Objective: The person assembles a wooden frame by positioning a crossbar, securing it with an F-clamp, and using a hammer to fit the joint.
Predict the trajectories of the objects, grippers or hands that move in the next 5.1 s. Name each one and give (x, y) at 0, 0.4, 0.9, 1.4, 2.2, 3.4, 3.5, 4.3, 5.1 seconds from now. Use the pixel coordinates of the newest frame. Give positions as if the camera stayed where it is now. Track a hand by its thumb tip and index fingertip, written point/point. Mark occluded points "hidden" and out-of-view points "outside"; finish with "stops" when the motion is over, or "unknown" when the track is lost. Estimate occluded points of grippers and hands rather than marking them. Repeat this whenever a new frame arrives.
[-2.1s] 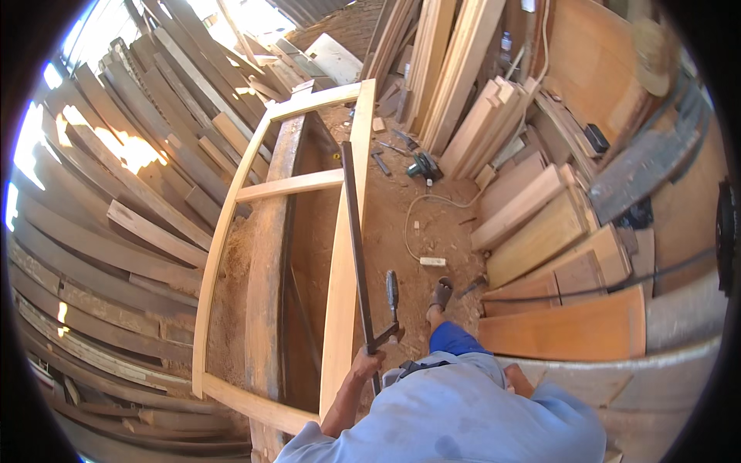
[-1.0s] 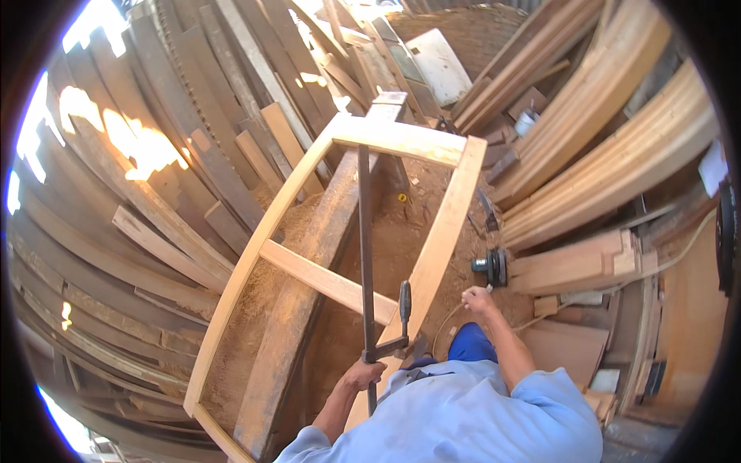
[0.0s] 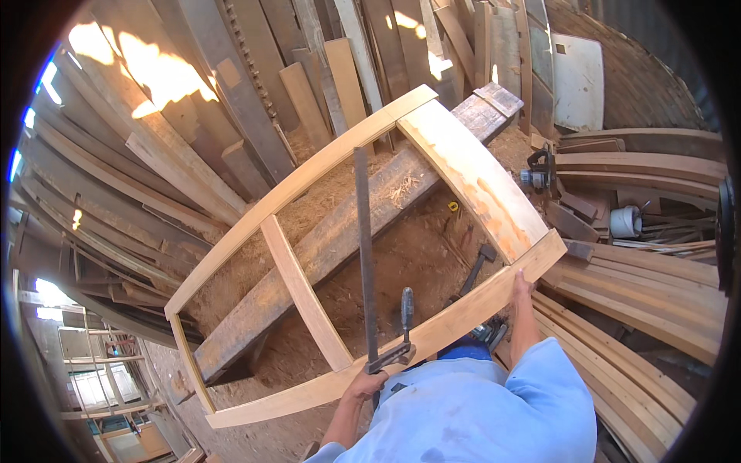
long metal F-clamp: (368, 278) (347, 258) (356, 247) (398, 237) (437, 221) (459, 186) (470, 186) (465, 268) (428, 210)
wooden door frame: (475, 179) (473, 171) (461, 168) (460, 173) (466, 163) stops
left hand: (388, 374)/(388, 366) (383, 350)/(389, 333) (378, 333)/(386, 320) (408, 319)/(413, 308) (443, 302)/(440, 296) (467, 218)/(480, 226) (486, 221)/(490, 229) (490, 257)/(485, 250) (477, 217)/(477, 215)
right hand: (518, 268)/(525, 271) (517, 263)/(525, 264) (506, 260)/(520, 268) (516, 256)/(518, 257) (440, 289)/(438, 245) (477, 212)/(460, 192) (486, 208)/(471, 189) (527, 211)/(529, 198) (549, 234)/(554, 221)

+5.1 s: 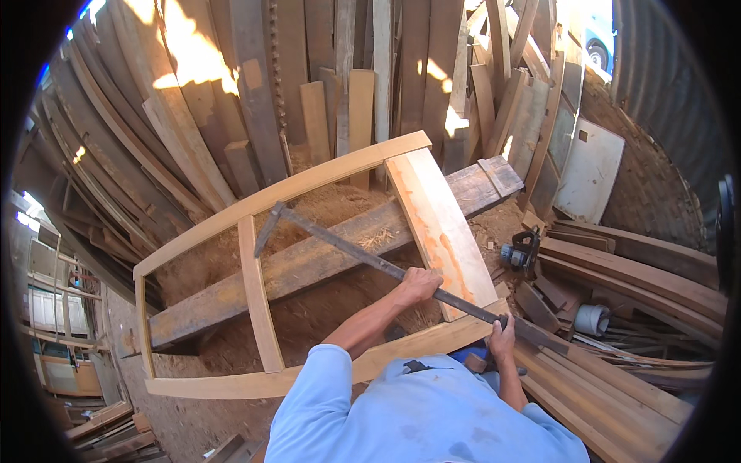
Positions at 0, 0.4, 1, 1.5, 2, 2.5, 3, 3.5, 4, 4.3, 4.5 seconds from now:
long metal F-clamp: (388, 269) (429, 302) (448, 287) (449, 299) (451, 302) (451, 300) (446, 280) (445, 278) stops
left hand: (431, 290)/(432, 288) (434, 306)/(433, 299) (451, 312)/(439, 304) (434, 373)/(449, 383) (399, 368)/(405, 356) (401, 372)/(408, 363) (393, 373)/(402, 369) (409, 363)/(405, 375) (417, 360)/(415, 374) (420, 354)/(420, 367) (419, 353)/(420, 368)
right hand: (497, 323)/(508, 312) (501, 268)/(505, 253) (447, 237)/(435, 224) (446, 240)/(435, 227) (447, 237)/(437, 223) (448, 236)/(436, 222) (447, 243)/(435, 227) (445, 234)/(431, 224) (431, 204)/(417, 196) (416, 201)/(402, 188) (410, 195)/(397, 185)

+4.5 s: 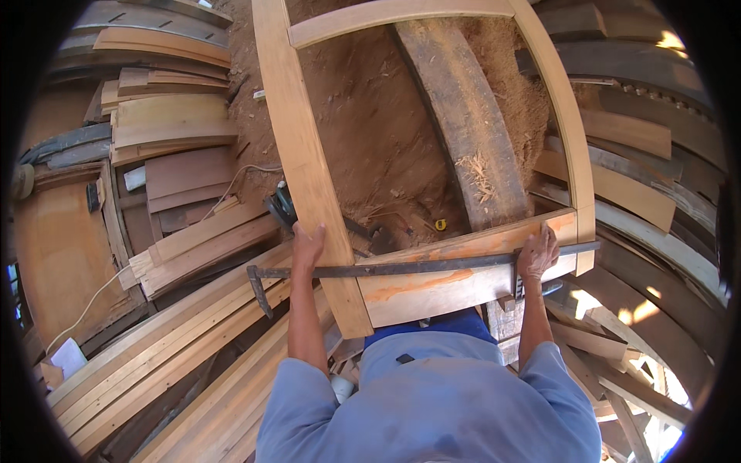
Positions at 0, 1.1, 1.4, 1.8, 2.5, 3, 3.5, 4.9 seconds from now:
long metal F-clamp: (423, 266) (295, 261) (293, 261) (290, 261) (291, 261) (292, 261) (448, 274) (460, 263)
wooden door frame: (465, 271) (436, 348) (446, 348) (441, 338) (442, 323) (449, 323) (472, 274) (470, 269)
bunch of thin wooden sticks: hidden (386, 212) (382, 214) (380, 196) (374, 207) (376, 210) (396, 199) hidden
left hand: (322, 224)/(305, 221) (388, 227)/(384, 220) (383, 225)/(381, 217) (385, 211)/(383, 210) (383, 219)/(380, 222) (386, 219)/(383, 224) (401, 224)/(397, 229) (305, 246)/(281, 250)
right hand: (530, 237)/(545, 223) (544, 256)/(557, 247) (544, 251)/(557, 241) (545, 258)/(559, 250) (533, 246)/(549, 231) (547, 254)/(560, 248) (530, 248)/(543, 236) (525, 252)/(540, 237)

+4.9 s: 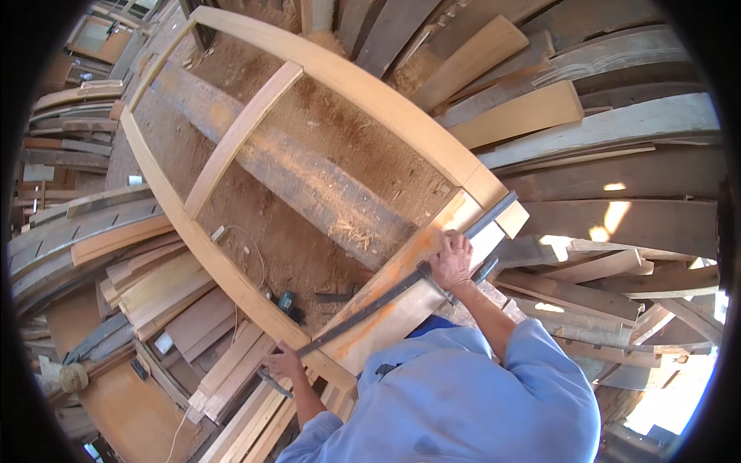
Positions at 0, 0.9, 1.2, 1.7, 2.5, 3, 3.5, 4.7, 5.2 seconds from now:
long metal F-clamp: (388, 297) (384, 302) (386, 300) (389, 269) (387, 241) (386, 253) (389, 250) (387, 224) (385, 252)
left hand: (282, 343)/(271, 353) (280, 367)/(274, 387) (278, 375)/(279, 376) (294, 381)/(299, 384) (310, 364)/(314, 365) (309, 363)/(312, 364) (295, 345)/(274, 344) (370, 255)/(357, 253) (295, 345)/(271, 356)
right hand: (432, 256)/(439, 233) (438, 274)/(436, 247) (433, 273)/(430, 247) (416, 225)/(421, 207) (440, 157)/(449, 138) (449, 153)/(462, 154) (432, 203)/(438, 168) (453, 133)/(451, 116) (460, 132)/(459, 117)

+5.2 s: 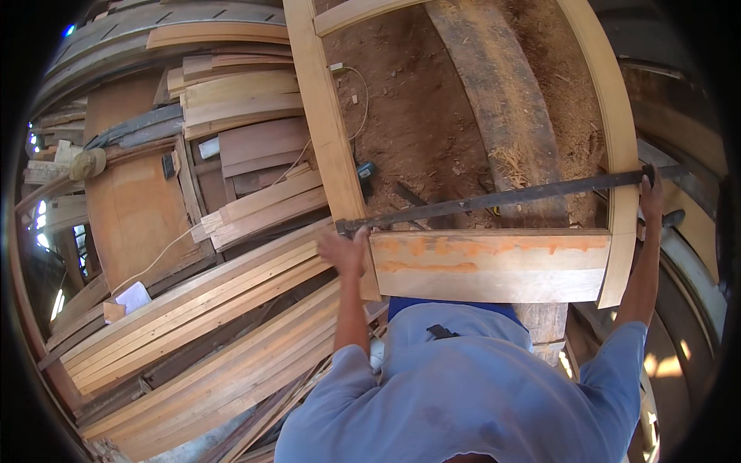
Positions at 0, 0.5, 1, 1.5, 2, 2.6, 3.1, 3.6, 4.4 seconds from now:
left hand: (360, 230)/(327, 227) (351, 248)/(346, 237) (321, 252)/(333, 251) (340, 257)/(359, 251) (342, 255)/(360, 253) (342, 255)/(359, 252) (343, 259)/(359, 255) (342, 262)/(355, 257) (361, 269)/(347, 256)
right hand: (645, 174)/(651, 162) (645, 173)/(649, 162) (659, 225)/(658, 230) (628, 226)/(632, 223) (629, 226)/(634, 224) (628, 228)/(633, 228) (624, 257)/(625, 254) (619, 259)/(619, 261) (636, 185)/(653, 173)

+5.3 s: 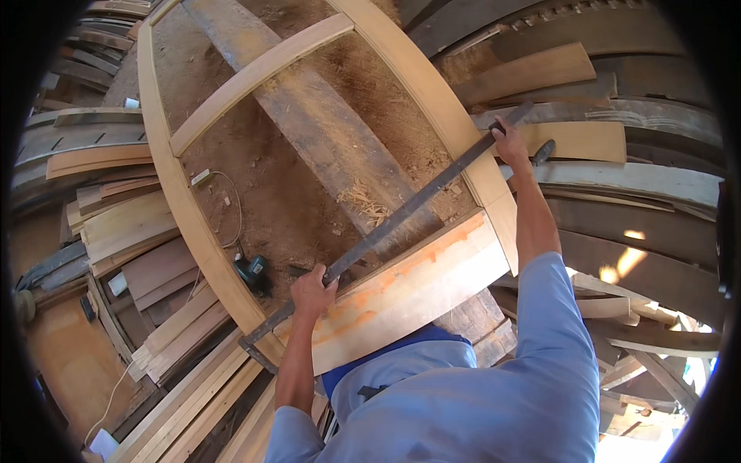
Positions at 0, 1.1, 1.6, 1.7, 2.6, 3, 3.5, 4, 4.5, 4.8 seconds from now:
long metal F-clamp: (388, 226) (375, 229) (372, 231) (369, 233) (396, 216) (395, 221) (394, 221) (394, 218) (383, 238) (383, 233)
wooden door frame: (399, 289) (399, 289) (399, 289) (399, 289) (399, 289) (399, 289) (399, 289) (399, 289) (392, 306) (391, 301)
left hand: (337, 280)/(323, 276) (291, 276)/(264, 264) (251, 331)/(253, 330) (253, 339)/(254, 334) (238, 342)/(246, 338) (236, 343)/(244, 338) (234, 345)/(240, 345) (234, 344)/(242, 342) (238, 341)/(248, 338) (241, 334)/(246, 337)
right hand: (492, 128)/(494, 116) (503, 129)/(502, 119) (504, 139)/(505, 129) (494, 134)/(500, 128) (529, 156)/(530, 161) (538, 151)/(535, 154) (541, 148)/(536, 151) (535, 147)/(531, 158) (519, 181)/(507, 184) (520, 174)/(508, 179)

